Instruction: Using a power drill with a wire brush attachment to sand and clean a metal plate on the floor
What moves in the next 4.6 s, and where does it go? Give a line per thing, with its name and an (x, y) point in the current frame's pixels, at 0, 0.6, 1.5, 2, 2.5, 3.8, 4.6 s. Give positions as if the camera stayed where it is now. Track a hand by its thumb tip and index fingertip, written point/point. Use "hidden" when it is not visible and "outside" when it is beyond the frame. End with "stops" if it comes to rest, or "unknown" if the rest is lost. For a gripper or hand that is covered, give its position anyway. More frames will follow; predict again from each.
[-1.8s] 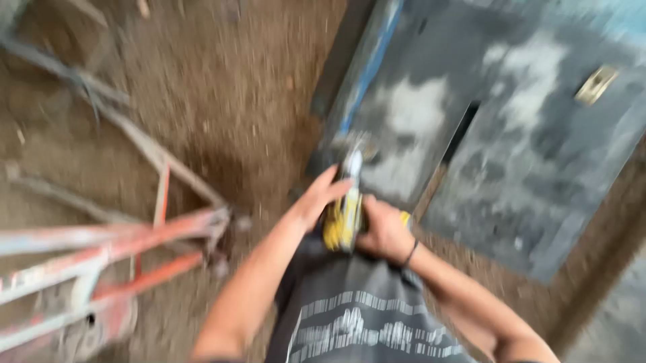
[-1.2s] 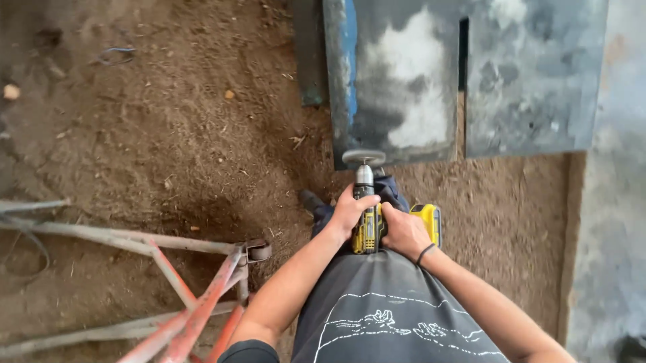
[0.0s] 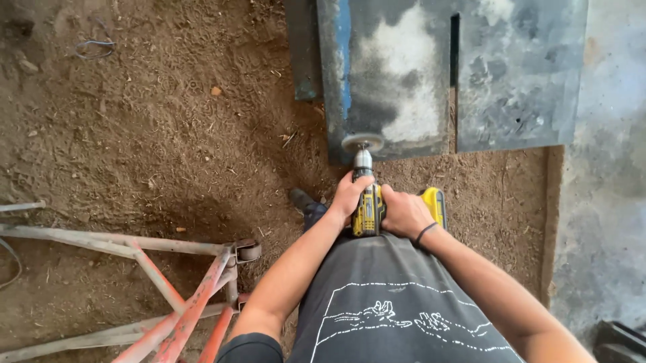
yellow cordless drill with wire brush wheel: (365, 198) (358, 201) (346, 213) (340, 214) (340, 213) (337, 210) (324, 186)
left hand: (377, 179)/(372, 178) (365, 179)/(362, 180) (352, 191)/(348, 190) (342, 191)/(339, 192) (345, 192)/(341, 193) (348, 195)/(339, 191) (333, 196)/(328, 184)
right hand: (384, 217)/(386, 203) (379, 215)/(380, 203) (368, 228)/(366, 216) (361, 227)/(360, 214) (362, 227)/(361, 215) (358, 226)/(358, 210) (329, 213)/(336, 205)

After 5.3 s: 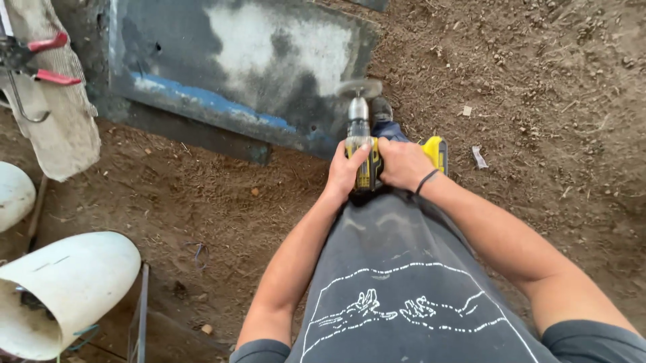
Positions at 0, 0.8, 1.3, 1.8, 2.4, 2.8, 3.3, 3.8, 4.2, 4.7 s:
yellow cordless drill with wire brush wheel: (361, 154) (374, 175) (378, 177) (378, 157) (383, 115) (384, 108) (395, 113) (407, 108) (403, 97) (403, 85)
left hand: (371, 145)/(358, 140) (370, 220)/(350, 163) (380, 207)/(362, 180) (363, 181)/(360, 174) (399, 145)/(383, 137) (404, 133)/(386, 130) (408, 138)/(394, 134) (422, 135)/(403, 131) (420, 124)/(398, 121) (416, 115)/(395, 109)
right hand: (386, 170)/(385, 154) (355, 220)/(361, 192) (427, 164)/(390, 155) (366, 167)/(369, 145) (380, 125)/(369, 112) (379, 117)/(372, 105) (387, 120)/(381, 109) (400, 115)/(393, 106) (394, 105)/(391, 98) (394, 88)/(388, 84)

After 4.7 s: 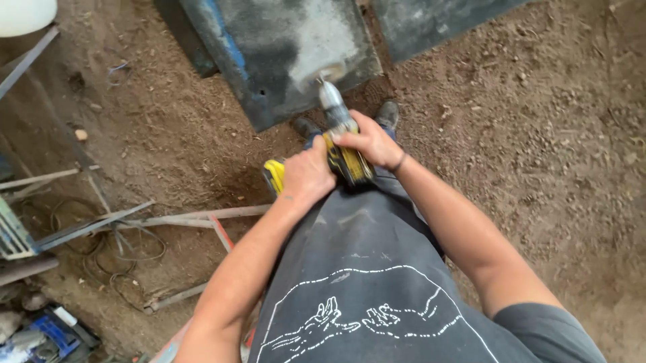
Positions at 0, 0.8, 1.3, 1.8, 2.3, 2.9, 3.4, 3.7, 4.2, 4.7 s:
yellow cordless drill with wire brush wheel: (344, 143) (358, 144) (365, 124) (372, 115) (377, 126) (372, 119) (362, 117) (377, 110) (364, 80) (368, 71)
left hand: (327, 174)/(322, 154) (334, 171)/(332, 150) (338, 148)/(337, 123) (347, 145)/(343, 122) (353, 157)/(349, 131) (355, 151)/(346, 130) (342, 149)/(335, 127) (359, 144)/(350, 120) (350, 113)/(335, 89) (339, 100)/(338, 79)
right hand: (334, 139)/(340, 128) (347, 139)/(352, 128) (352, 119)/(357, 109) (358, 108)/(361, 101) (365, 124)/(369, 108) (361, 117)/(359, 95) (350, 113)/(351, 100) (362, 110)/(367, 95) (353, 78)/(351, 61) (361, 66)/(363, 51)

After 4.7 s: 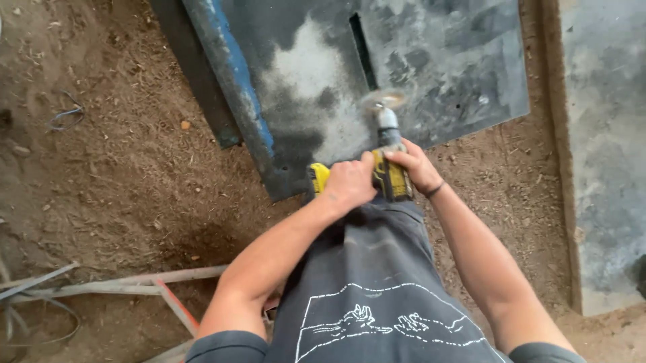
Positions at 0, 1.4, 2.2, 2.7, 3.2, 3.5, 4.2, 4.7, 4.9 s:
yellow cordless drill with wire brush wheel: (391, 163) (396, 153) (376, 109) (413, 187) (410, 157) (419, 175) (417, 131) (424, 123) (433, 147)
left hand: (368, 183)/(366, 166) (368, 180)/(371, 157) (353, 140)/(351, 116) (391, 219)/(390, 191) (389, 188)/(388, 168) (400, 205)/(399, 187) (392, 158)/(389, 139) (397, 150)/(397, 132) (407, 175)/(406, 158)
right hand: (385, 159)/(382, 147) (386, 147)/(386, 144) (362, 104)/(365, 102) (408, 186)/(410, 177) (401, 155)/(401, 148) (411, 174)/(412, 167) (407, 130)/(404, 121) (416, 122)/(412, 114) (425, 148)/(421, 139)

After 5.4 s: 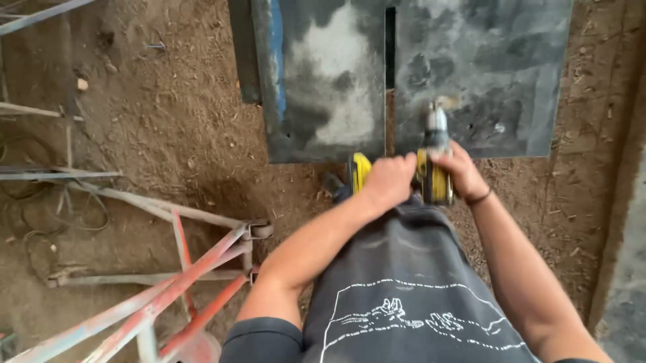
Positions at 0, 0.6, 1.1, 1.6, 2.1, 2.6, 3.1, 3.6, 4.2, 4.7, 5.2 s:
yellow cordless drill with wire brush wheel: (435, 164) (370, 142) (370, 190) (378, 208) (422, 181) (406, 165) (371, 164) (323, 168) (333, 166) (339, 152) (349, 146)
left hand: (406, 181)/(408, 166) (344, 167)/(348, 150) (345, 215)/(348, 194) (360, 227)/(360, 209) (418, 211)/(411, 196) (425, 186)/(401, 181) (394, 178)/(371, 177) (349, 182)/(328, 180) (348, 194)/(330, 182) (356, 177)/(337, 171) (366, 175)/(346, 167)
right hand: (423, 161)/(426, 149) (360, 139)/(368, 129) (359, 187)/(366, 174) (367, 202)/(381, 189) (410, 186)/(414, 169) (390, 181)/(392, 165) (353, 177)/(359, 161) (304, 184)/(311, 167) (311, 172)/(330, 157) (314, 160)/(333, 146) (325, 154)/(346, 141)

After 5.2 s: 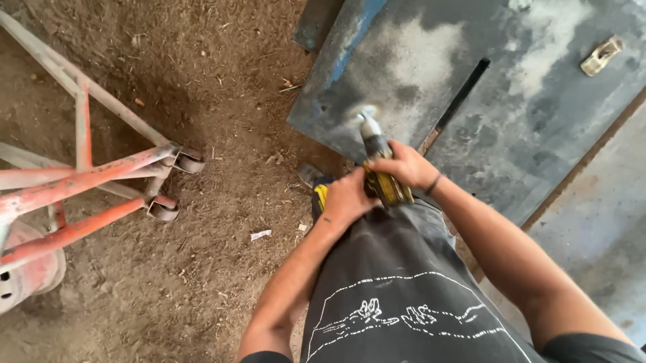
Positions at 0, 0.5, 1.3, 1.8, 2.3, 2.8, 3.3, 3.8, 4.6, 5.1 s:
yellow cordless drill with wire brush wheel: (383, 168) (381, 163) (394, 149) (414, 160) (369, 128) (366, 95) (445, 133) (418, 121) (307, 160) (289, 154)
left hand: (383, 203)/(364, 183) (382, 197)/(363, 174) (392, 182)/(374, 163) (409, 192)/(391, 169) (364, 162)/(349, 143) (359, 128)/(345, 113) (426, 165)/(419, 140) (400, 152)/(392, 133) (286, 189)/(284, 164) (260, 174)/(268, 142)
right hand: (364, 167)/(379, 161) (362, 157)/(374, 151) (377, 142)/(383, 137) (403, 152)/(403, 150) (365, 114)/(360, 111) (354, 83)/(345, 84) (436, 122)/(429, 113) (410, 108)/(400, 100) (298, 153)/(306, 146) (281, 143)/(289, 137)

